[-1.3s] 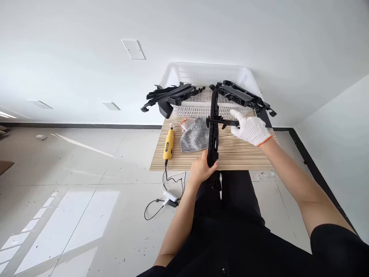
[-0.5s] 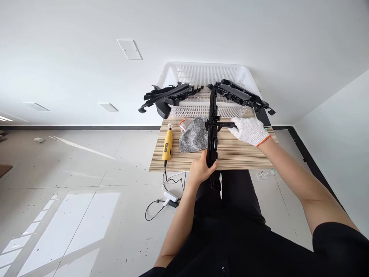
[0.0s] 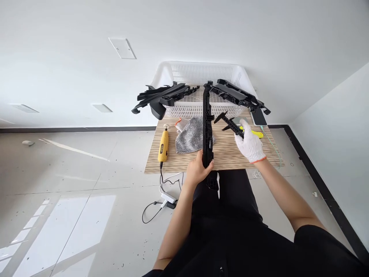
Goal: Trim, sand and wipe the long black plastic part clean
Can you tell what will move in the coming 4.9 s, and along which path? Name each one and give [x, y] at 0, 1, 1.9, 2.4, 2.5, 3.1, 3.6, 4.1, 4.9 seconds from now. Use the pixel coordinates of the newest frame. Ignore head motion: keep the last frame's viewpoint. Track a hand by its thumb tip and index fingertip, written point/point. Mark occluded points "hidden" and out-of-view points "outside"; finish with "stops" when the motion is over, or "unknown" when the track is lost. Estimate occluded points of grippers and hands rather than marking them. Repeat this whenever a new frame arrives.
long black plastic part: [207, 131] [208, 106] [196, 105] [200, 101] [196, 101] [195, 106] [198, 106] [200, 106] [201, 106]
black caliper: [234, 126] [229, 136] stops
yellow utility knife: [254, 133] [254, 133] [251, 132] [226, 155] [229, 152] [228, 153] [231, 149] [229, 156] [231, 150]
left hand: [212, 161]/[206, 152] [215, 151]/[211, 142] [212, 149]/[206, 143] [191, 140]/[203, 145] [193, 140]/[203, 145] [197, 142]/[204, 147] stops
right hand: [238, 134]/[242, 121] [210, 161]/[208, 144] [254, 137]/[252, 134] [228, 161]/[226, 154] [231, 156]/[228, 151] [231, 155]/[229, 151] [231, 154]/[229, 150] [229, 158]/[226, 153] [232, 155]/[230, 150]

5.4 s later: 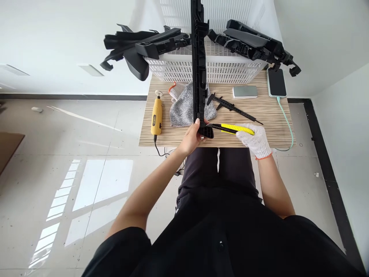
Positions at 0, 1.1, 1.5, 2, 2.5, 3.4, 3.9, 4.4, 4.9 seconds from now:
long black plastic part: [199, 63] [201, 60] [199, 60] [197, 60] [198, 60] [193, 68] [183, 69] [188, 68] [188, 64]
yellow utility knife: [233, 129] [233, 129] [233, 134] [234, 133] [235, 129] [235, 131] [240, 128] [235, 131] [231, 136]
left hand: [200, 115]/[207, 123] [202, 118]/[210, 123] [201, 117]/[209, 123] [201, 117]/[209, 123] [201, 117]/[209, 123] [205, 118]/[206, 119] [213, 127]/[202, 122] [195, 116]/[204, 119] [200, 118]/[203, 111]
right hand: [234, 134]/[232, 128] [234, 133]/[233, 128] [234, 136]/[233, 130] [234, 135]/[234, 130] [236, 132]/[237, 127] [236, 132]/[235, 127] [242, 130]/[239, 126] [236, 134]/[234, 128] [232, 138]/[231, 131]

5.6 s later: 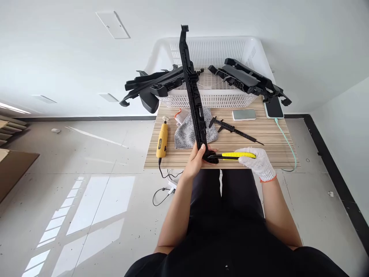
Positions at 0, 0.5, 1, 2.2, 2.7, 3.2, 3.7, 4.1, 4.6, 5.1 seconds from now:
long black plastic part: [193, 95] [195, 95] [197, 100] [199, 112] [200, 113] [200, 113] [201, 113] [201, 113] [199, 115] [196, 122]
left hand: [206, 145]/[208, 147] [196, 140]/[210, 148] [205, 144]/[209, 145] [203, 143]/[216, 143] [204, 143]/[217, 144] [204, 143]/[217, 144] [204, 143]/[217, 145] [205, 143]/[217, 146] [205, 145]/[213, 141] [203, 142]/[213, 150]

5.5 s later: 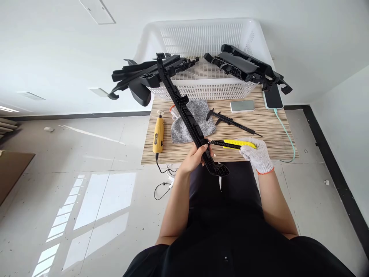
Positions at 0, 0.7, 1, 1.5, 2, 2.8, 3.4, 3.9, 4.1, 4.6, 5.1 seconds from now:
long black plastic part: [187, 117] [214, 114] [215, 115] [214, 114] [214, 114] [215, 114] [215, 114] [213, 110] [212, 116] [210, 109] [208, 109]
yellow utility knife: [236, 144] [231, 140] [231, 141] [231, 141] [231, 141] [231, 140] [232, 139] [234, 135] [236, 138] [231, 137] [232, 140]
left hand: [208, 142]/[211, 143] [197, 139]/[217, 150] [213, 156]/[215, 151] [210, 156]/[214, 151] [211, 156]/[215, 151] [211, 156]/[215, 152] [211, 156]/[215, 151] [213, 151]/[216, 145] [213, 149]/[216, 146] [211, 147]/[213, 147] [208, 152]/[212, 147]
right hand: [238, 147]/[234, 142] [233, 145]/[230, 140] [233, 145]/[231, 139] [233, 144]/[230, 139] [234, 144]/[231, 139] [233, 143]/[232, 138] [234, 142]/[233, 137] [235, 140]/[236, 133] [235, 140]/[235, 132] [231, 142]/[232, 133] [231, 143]/[230, 137]

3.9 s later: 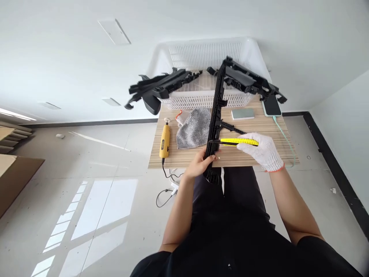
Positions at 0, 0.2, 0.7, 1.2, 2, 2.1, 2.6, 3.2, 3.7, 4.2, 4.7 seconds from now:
long black plastic part: [216, 119] [215, 125] [213, 118] [211, 118] [212, 118] [211, 117] [211, 122] [215, 122] [201, 127] [208, 128] [205, 126]
left hand: [216, 157]/[219, 151] [216, 155]/[219, 152] [214, 153]/[217, 153] [212, 158]/[215, 153] [212, 156]/[216, 151] [213, 155]/[216, 150] [214, 149]/[219, 143] [216, 137]/[221, 144] [222, 162]/[222, 146] [220, 160]/[221, 150] [219, 157]/[219, 147]
right hand: [237, 146]/[238, 140] [237, 147]/[237, 139] [233, 148]/[233, 140] [233, 149]/[232, 143] [234, 148]/[233, 143] [234, 147]/[233, 142] [239, 142]/[238, 139] [243, 139]/[244, 138] [235, 148]/[234, 143] [232, 148]/[231, 140] [232, 149]/[231, 142]

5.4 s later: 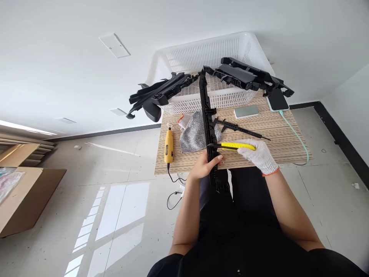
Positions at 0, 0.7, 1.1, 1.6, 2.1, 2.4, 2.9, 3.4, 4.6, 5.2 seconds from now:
long black plastic part: [209, 128] [209, 129] [207, 127] [208, 132] [208, 140] [212, 142] [206, 146] [204, 149] [207, 145] [208, 145]
left hand: [223, 155]/[223, 152] [222, 155]/[223, 149] [221, 154]/[223, 148] [218, 150]/[217, 147] [207, 143]/[220, 151] [209, 144]/[221, 152] [207, 143]/[217, 147] [203, 145]/[213, 145] [202, 142]/[217, 144] [203, 143]/[217, 144]

